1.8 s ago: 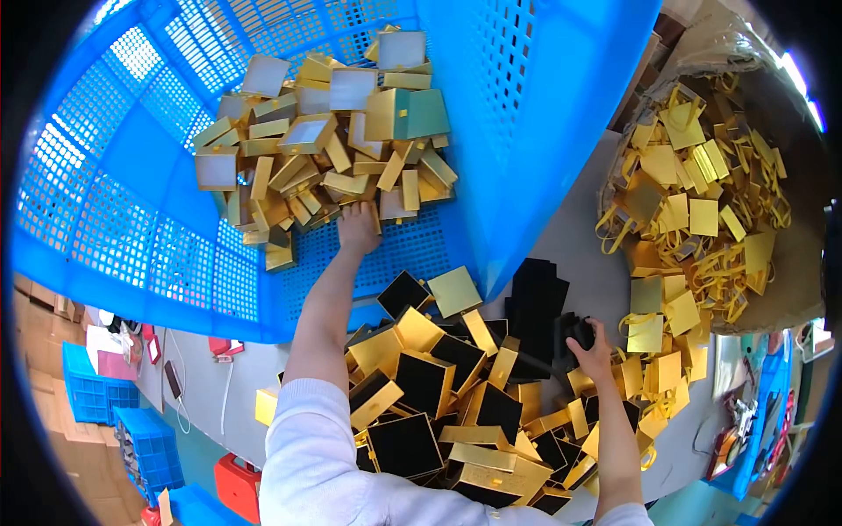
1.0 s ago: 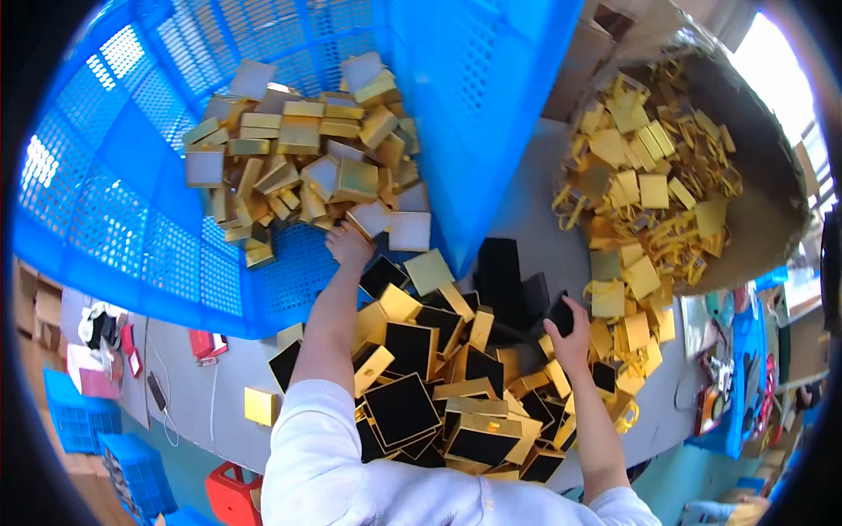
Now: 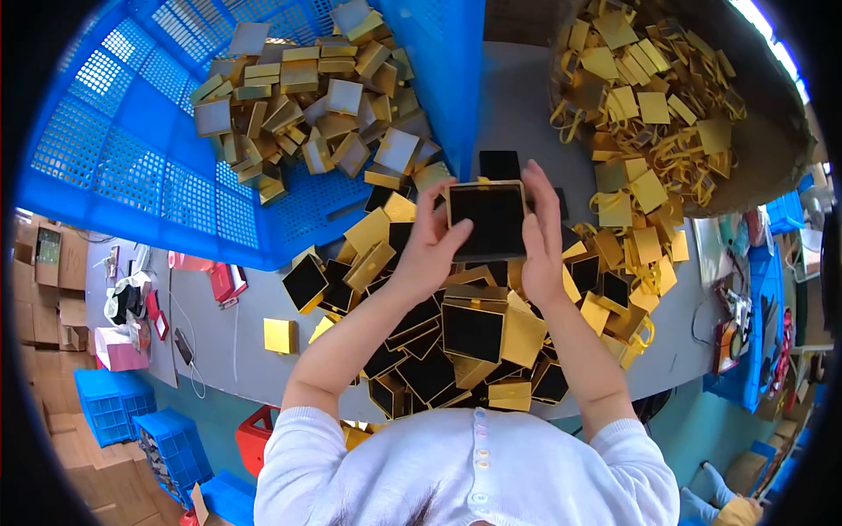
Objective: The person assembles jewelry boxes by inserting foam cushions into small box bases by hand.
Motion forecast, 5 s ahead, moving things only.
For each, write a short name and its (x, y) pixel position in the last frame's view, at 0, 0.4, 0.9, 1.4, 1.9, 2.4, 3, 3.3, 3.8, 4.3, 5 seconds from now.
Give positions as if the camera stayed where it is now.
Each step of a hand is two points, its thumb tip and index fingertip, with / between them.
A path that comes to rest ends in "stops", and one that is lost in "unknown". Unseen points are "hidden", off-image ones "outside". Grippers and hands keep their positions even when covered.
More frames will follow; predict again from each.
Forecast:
gold box base: (485, 220) (473, 243) (532, 221) stops
gold box base: (396, 150) (396, 150) (406, 151) (481, 192) (502, 202) (498, 207) (483, 253) (494, 246) (494, 246) hidden hidden
black foam cushion: (560, 204) (560, 204) (556, 194) (503, 202) (500, 206) (496, 208) (483, 255) (500, 245) (500, 245) hidden hidden
gold box base: hidden hidden hidden (387, 170) (387, 170) (387, 170) (387, 170) (395, 180) (452, 203) (485, 219) (450, 238)
black foam cushion: hidden hidden hidden hidden hidden hidden hidden (559, 246) (542, 200) (502, 217) (449, 239)
left hand: (474, 223)/(458, 179) (460, 237)/(446, 173) (392, 160)/(382, 146) (470, 175)/(463, 147) (498, 206)/(493, 175) (502, 227)/(481, 167) (443, 170)/(427, 141) (385, 182)/(373, 174) (422, 191)/(418, 145) (475, 209)/(484, 177) (490, 249)/(479, 178)
right hand: (507, 232)/(513, 182) (523, 209)/(538, 172) (550, 212)/(564, 190) (524, 174)/(521, 166) (519, 189)/(523, 164) (511, 211)/(522, 180) (537, 262)/(528, 215) (559, 259)/(564, 216) (554, 227)/(540, 191) (501, 260)/(514, 210) (534, 239)/(539, 189)

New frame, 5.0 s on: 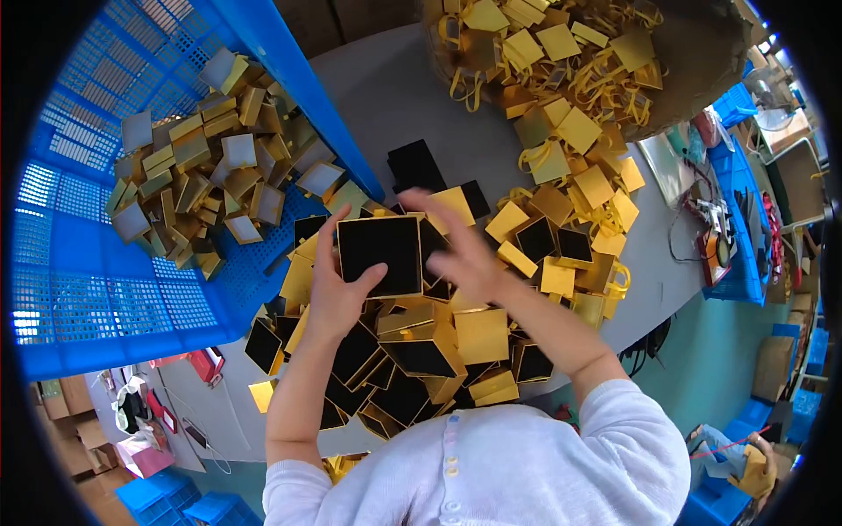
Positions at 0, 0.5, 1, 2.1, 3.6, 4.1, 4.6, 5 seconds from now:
gold box base: (380, 256) (428, 249) (428, 249) hidden hidden hidden hidden hidden
black foam cushion: (380, 256) (430, 245) (430, 245) hidden hidden hidden hidden hidden
gold box base: (320, 179) (322, 179) (336, 198) (393, 283) hidden hidden hidden hidden
black foam cushion: (474, 200) (468, 195) (445, 194) (386, 280) hidden hidden hidden hidden
stack of black foam cushions: (416, 167) (416, 167) (416, 167) (416, 167) (587, 205) (622, 191) (570, 378) (476, 446)
gold box base: hidden hidden hidden hidden (534, 270) (483, 208) (509, 288) (426, 334)
left hand: (395, 277)/(358, 207) (322, 188)/(313, 192) (315, 208)/(307, 167) (343, 257)/(332, 209) (533, 255)/(549, 229) (473, 216)/(475, 176) (502, 269)/(509, 236) (435, 319)/(427, 294)
right hand: (442, 246)/(427, 192) (471, 205)/(477, 185) (470, 176)/(473, 154) (454, 187)/(454, 174) (569, 201)/(565, 188) (613, 192)/(601, 184) (544, 345)/(568, 270) (499, 379)/(480, 331)

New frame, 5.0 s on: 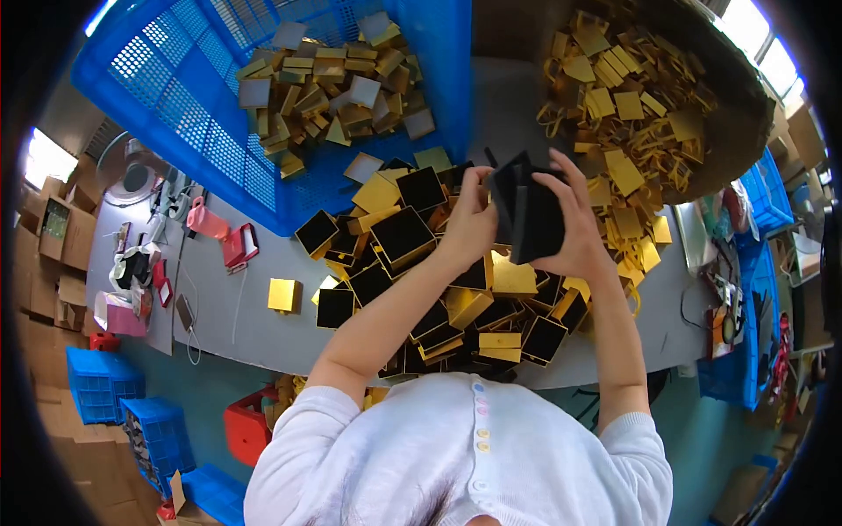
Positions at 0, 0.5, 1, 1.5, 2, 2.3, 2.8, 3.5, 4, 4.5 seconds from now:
stack of black foam cushions: (530, 210) (480, 233) (464, 239) (500, 197) (489, 162) (464, 221) (453, 195) (495, 137) (513, 117) (515, 155)
gold box base: (492, 204) (458, 205) (456, 209) (464, 223) (449, 204) (441, 179) hidden hidden hidden hidden
black foam cushion: hidden (469, 191) (457, 196) (465, 223) (449, 204) (441, 179) hidden hidden hidden hidden
gold box base: (363, 167) (363, 167) (363, 167) (363, 167) (363, 167) (363, 173) (373, 152) (445, 185) (451, 181) (444, 187)
left hand: (506, 186)/(504, 175) (473, 199)/(466, 175) (447, 191)/(447, 172) (445, 202)/(449, 190) (452, 213)/(425, 151) (356, 167)/(342, 171) (362, 145)/(365, 123) (444, 186)/(423, 144) (439, 175)/(435, 123) (406, 132)/(409, 109)
right hand: (533, 255)/(539, 178) (502, 261)/(488, 194) (478, 261)/(476, 194) (499, 209)/(504, 154) (490, 188)/(496, 146) (462, 250)/(456, 189) (450, 224)/(454, 159) (467, 159)/(483, 128) (529, 149)/(509, 130) (506, 186)/(522, 159)

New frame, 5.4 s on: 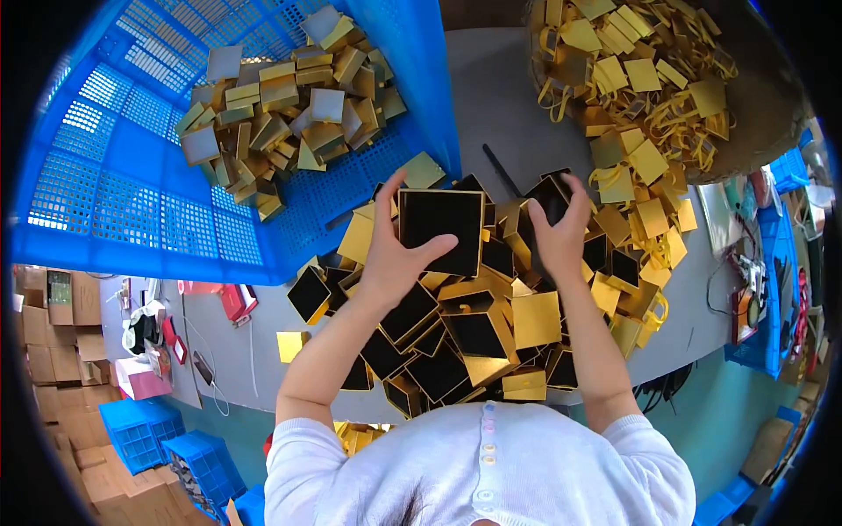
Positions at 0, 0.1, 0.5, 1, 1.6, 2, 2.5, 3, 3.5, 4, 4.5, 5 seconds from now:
stack of black foam cushions: (547, 210) (545, 216) (583, 222) (623, 239) (549, 215) (549, 217) (594, 199) (531, 321) (538, 325) (570, 224) (522, 222) (439, 227)
gold box base: (441, 233) (443, 235) (436, 259) (436, 259) (436, 259) (436, 259) (436, 259) (436, 259) (436, 259) (436, 259) (436, 259) hidden
black foam cushion: (441, 233) (440, 235) (436, 259) (436, 259) (436, 259) (436, 259) (436, 259) (436, 259) (436, 259) (436, 259) (436, 259) hidden
gold box base: hidden hidden hidden hidden (306, 113) (307, 121) (322, 200) (497, 348) (498, 354) hidden hidden hidden
gold box base: hidden hidden hidden hidden hidden hidden (368, 167) (368, 167) (368, 167) (368, 167) (368, 168) (417, 226)
left hand: (463, 245)/(418, 175) (456, 252)/(413, 173) (477, 237)/(453, 171) (563, 182)/(543, 151) (356, 128)/(353, 123) (329, 144)/(323, 116) (314, 217)/(301, 180) (505, 289)/(520, 265) (494, 289)/(503, 266) (429, 191)/(418, 169) (358, 166)/(351, 169) (398, 190)/(412, 165)
right hand: (530, 212)/(564, 178) (525, 227)/(566, 195) (572, 257)/(611, 209) (614, 250)/(642, 210) (554, 239)/(572, 194) (556, 238)/(569, 194) (575, 225)/(608, 174) (514, 359)/(544, 284) (513, 359)/(547, 278) (553, 246)/(587, 200) (510, 259)/(528, 192) (456, 256)/(421, 193)

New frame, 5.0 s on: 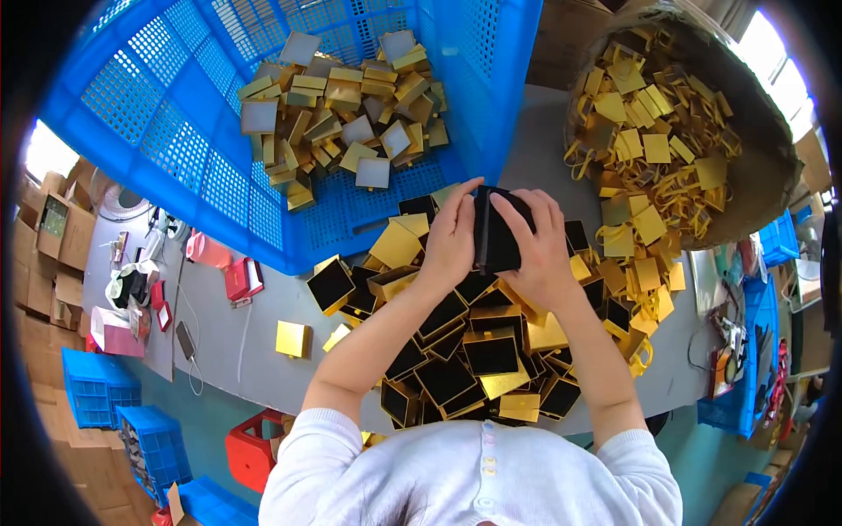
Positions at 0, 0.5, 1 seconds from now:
stack of black foam cushions: (501, 231) (599, 212) (566, 182)
gold box base: (479, 229) (527, 252) (516, 253)
black foam cushion: (482, 226) (527, 250) (516, 252)
left hand: (475, 195)/(483, 181) (507, 220)/(519, 211) (510, 231)/(512, 214)
right hand: (504, 261)/(500, 199) (633, 217)/(587, 176) (548, 187)/(579, 157)

